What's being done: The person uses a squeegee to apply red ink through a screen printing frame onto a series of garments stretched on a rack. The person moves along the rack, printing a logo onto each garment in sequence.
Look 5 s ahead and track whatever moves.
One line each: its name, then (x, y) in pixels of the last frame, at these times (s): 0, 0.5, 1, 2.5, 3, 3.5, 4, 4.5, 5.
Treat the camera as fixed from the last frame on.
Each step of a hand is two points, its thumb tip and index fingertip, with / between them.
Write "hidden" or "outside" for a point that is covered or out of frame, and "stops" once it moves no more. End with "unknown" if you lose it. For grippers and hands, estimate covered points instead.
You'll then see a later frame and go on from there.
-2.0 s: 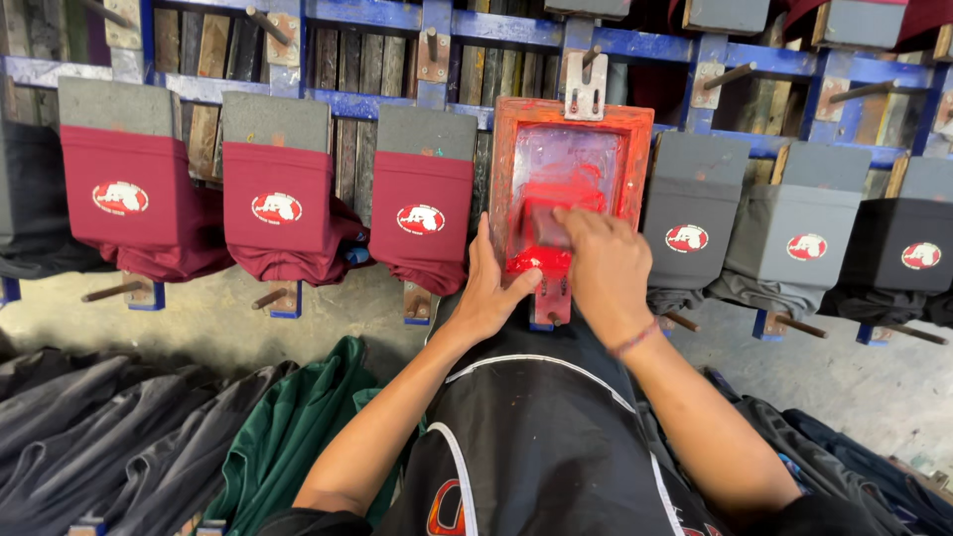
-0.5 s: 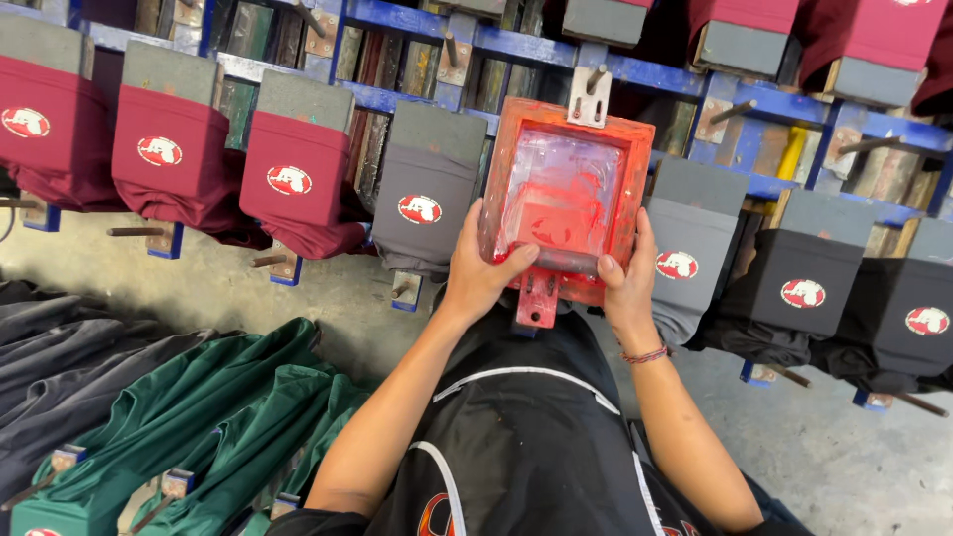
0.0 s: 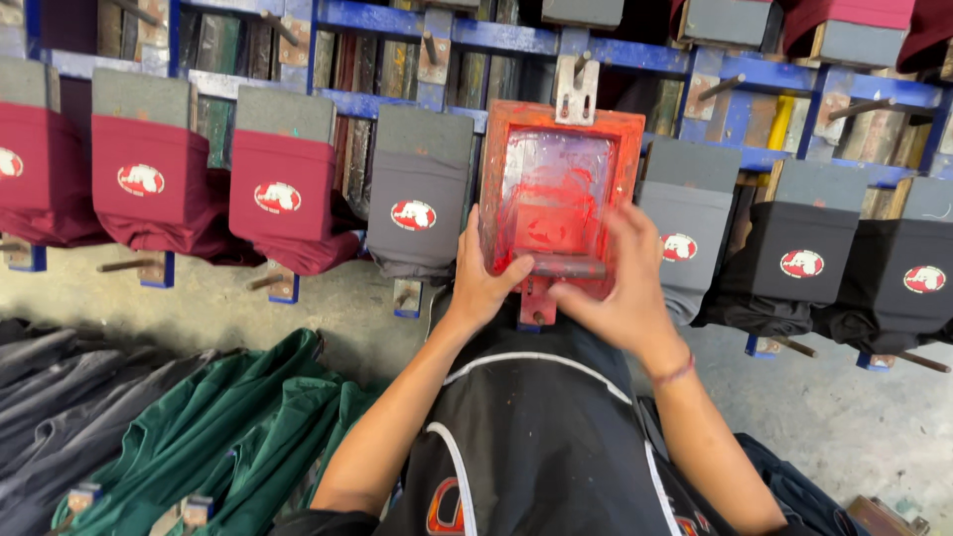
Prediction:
red wooden screen printing frame: (560, 198) (554, 196) (559, 198) (715, 219) (716, 216) (759, 225) (876, 229) (872, 236) (879, 236)
ink-stained squeegee: (560, 265) (556, 271) (558, 272) (707, 274) (698, 291) (756, 303) (869, 281) (862, 301) (855, 268)
left hand: (531, 264)/(473, 204) (531, 283)/(470, 205) (536, 277)/(474, 203) (700, 292)/(615, 224) (705, 303)/(616, 223) (768, 320)/(658, 226) (946, 274)/(806, 216) (868, 306)/(763, 239) (874, 319)/(766, 241)
right hand: (547, 300)/(600, 207) (569, 278)/(550, 264) (592, 273)/(637, 199) (716, 284)/(706, 284) (706, 315)/(692, 271) (797, 312)/(828, 234) (899, 272)/(911, 227) (896, 301)/(939, 240) (868, 275)/(847, 269)

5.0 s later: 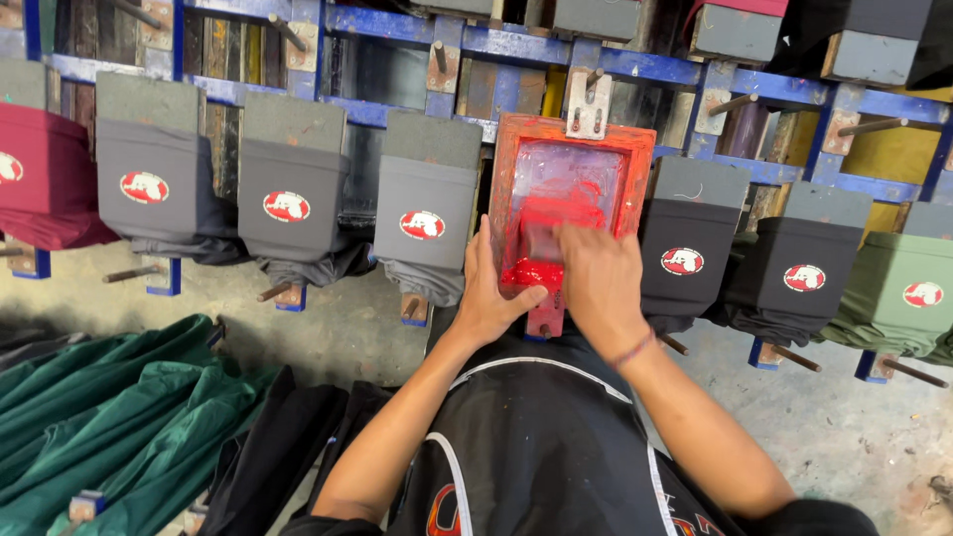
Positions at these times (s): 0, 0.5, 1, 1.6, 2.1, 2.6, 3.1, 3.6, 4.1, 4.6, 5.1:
red wooden screen printing frame: (567, 208) (567, 211) (694, 249) (732, 221) (732, 233) (731, 234) (735, 234) (786, 245) (893, 247) (891, 259) (895, 261)
ink-stained squeegee: (564, 243) (562, 283) (688, 305) (723, 288) (727, 305) (706, 297) (713, 304) (781, 325) (884, 300) (887, 323) (858, 320)
left hand: (548, 293)/(483, 215) (549, 300)/(481, 211) (710, 317)/(606, 234) (738, 299)/(647, 224) (730, 320)/(639, 238) (725, 309)/(627, 237) (728, 320)/(632, 235) (777, 350)/(676, 245) (936, 310)/(799, 242) (889, 334)/(772, 256) (896, 346)/(779, 254)
right hand: (576, 250)/(558, 244) (585, 296)/(653, 225) (740, 299)/(761, 259) (765, 285)/(794, 221) (771, 314)/(800, 237) (718, 309)/(702, 289) (713, 331)/(717, 283) (835, 352)/(847, 251) (928, 294)/(933, 240) (899, 351)/outside (868, 331)/(845, 312)

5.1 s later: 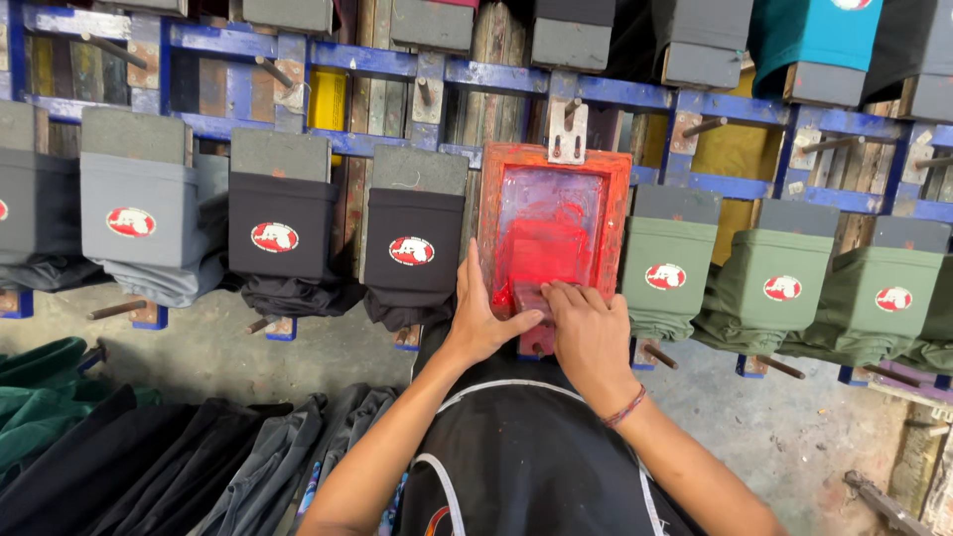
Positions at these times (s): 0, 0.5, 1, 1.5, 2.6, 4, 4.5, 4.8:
red wooden screen printing frame: (552, 237) (549, 237) (704, 261) (711, 254) (710, 252) (870, 275) (849, 261) (855, 263)
ink-stained squeegee: (554, 301) (554, 305) (711, 309) (711, 304) (692, 314) (878, 319) (846, 325) (838, 319)
left hand: (541, 321)/(468, 237) (538, 320)/(468, 241) (742, 309)/(621, 247) (732, 313)/(623, 257) (707, 321)/(609, 256) (916, 329)/(771, 268) (855, 338)/(755, 269) (856, 334)/(748, 269)
right hand: (562, 311)/(544, 293) (589, 326)/(624, 237) (757, 296)/(760, 251) (755, 288)/(762, 238) (703, 330)/(693, 305) (923, 303)/(908, 259) (892, 330)/(894, 261) (835, 350)/(836, 300)

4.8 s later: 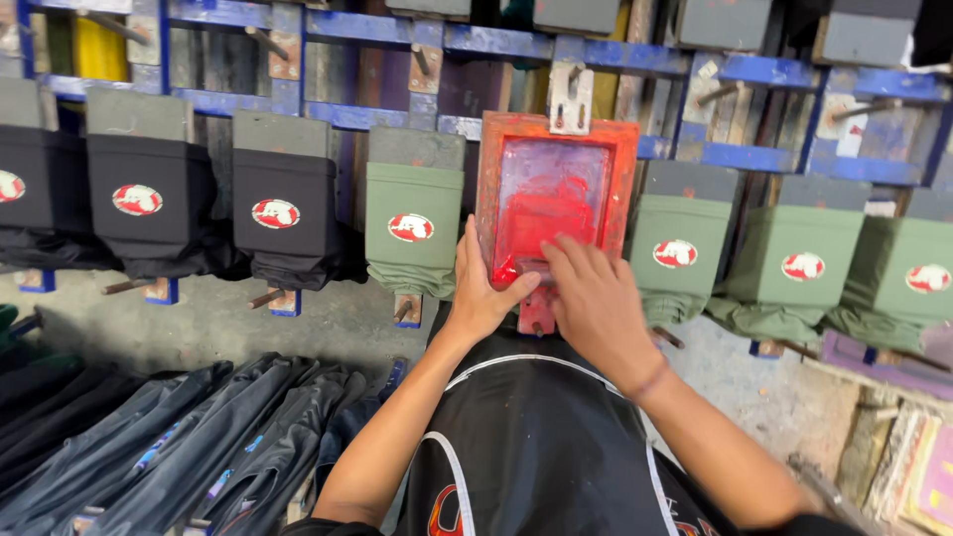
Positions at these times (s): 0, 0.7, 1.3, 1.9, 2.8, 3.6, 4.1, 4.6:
red wooden screen printing frame: (557, 207) (549, 208) (552, 208) (552, 209) (553, 205) (723, 226) stops
ink-stained squeegee: (554, 271) (608, 255) (550, 232) (556, 275) (557, 279) (718, 282) (708, 288) (701, 302)
left hand: (538, 283)/(468, 216) (513, 270)/(469, 217) (501, 260)/(470, 218) (510, 265)/(470, 217) (536, 293)/(471, 211) (727, 291)/(627, 231) (701, 294)/(615, 235) (709, 318)/(617, 232)
right hand: (557, 305)/(545, 249) (590, 273)/(623, 256) (574, 246)/(543, 217) (574, 285)/(544, 270) (588, 294)/(636, 208) (763, 281)/(783, 226) (699, 323)/(732, 249) (720, 310)/(699, 295)

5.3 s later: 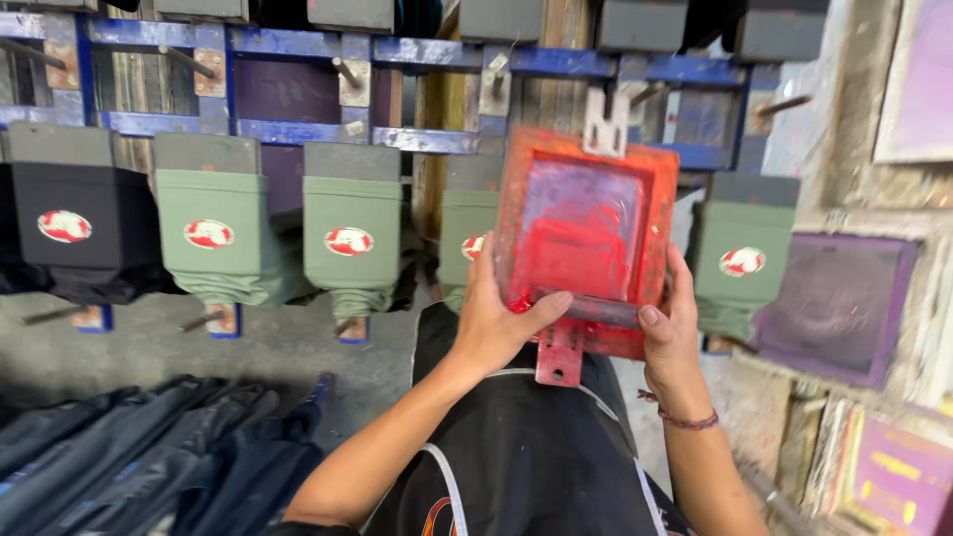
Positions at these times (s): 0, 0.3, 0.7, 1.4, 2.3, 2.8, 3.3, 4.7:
red wooden screen printing frame: (584, 243) (645, 227) (650, 234) (651, 231) (695, 234) (819, 250) (811, 232) (804, 233)
ink-stained squeegee: (587, 308) (658, 276) (657, 299) (645, 241) (698, 313) (825, 295) (813, 287) (789, 280)
left hand: (568, 310)/(487, 233) (653, 274)/(553, 225) (647, 305)/(560, 237) (642, 310)/(558, 235) (705, 321)/(589, 237) (850, 289)/(713, 246) (843, 285)/(720, 235) (782, 290)/(699, 240)
right hand: (643, 310)/(671, 243) (700, 263)/(713, 215) (711, 306)/(719, 223) (667, 255)/(644, 236) (749, 309)/(761, 228) (862, 271)/(858, 224) (860, 276)/(866, 219) (807, 289)/(799, 294)

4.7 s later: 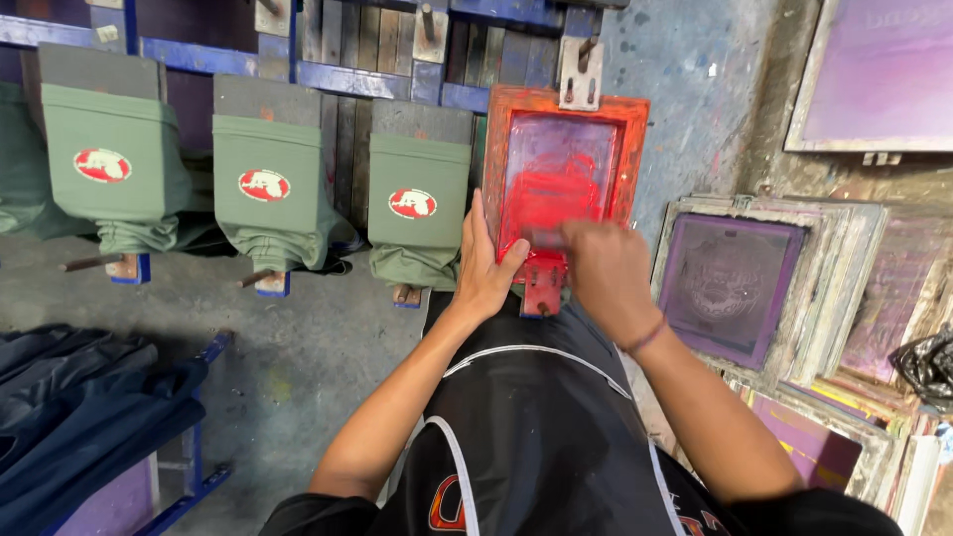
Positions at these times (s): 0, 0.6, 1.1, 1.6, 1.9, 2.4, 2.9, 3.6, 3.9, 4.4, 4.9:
red wooden screen printing frame: (563, 186) (560, 190) (665, 190) (853, 103) outside outside outside outside outside outside outside
ink-stained squeegee: (563, 238) (562, 264) (667, 265) (867, 167) (855, 10) outside outside outside outside outside outside
left hand: (528, 243)/(476, 190) (541, 270)/(470, 193) (656, 262)/(553, 185) (886, 155)/(739, 128) outside/(716, 14) outside outside outside outside outside outside
right hand: (579, 248)/(571, 253) (573, 286)/(642, 200) (731, 267)/(735, 194) (920, 145)/(915, 77) outside outside outside outside outside outside outside

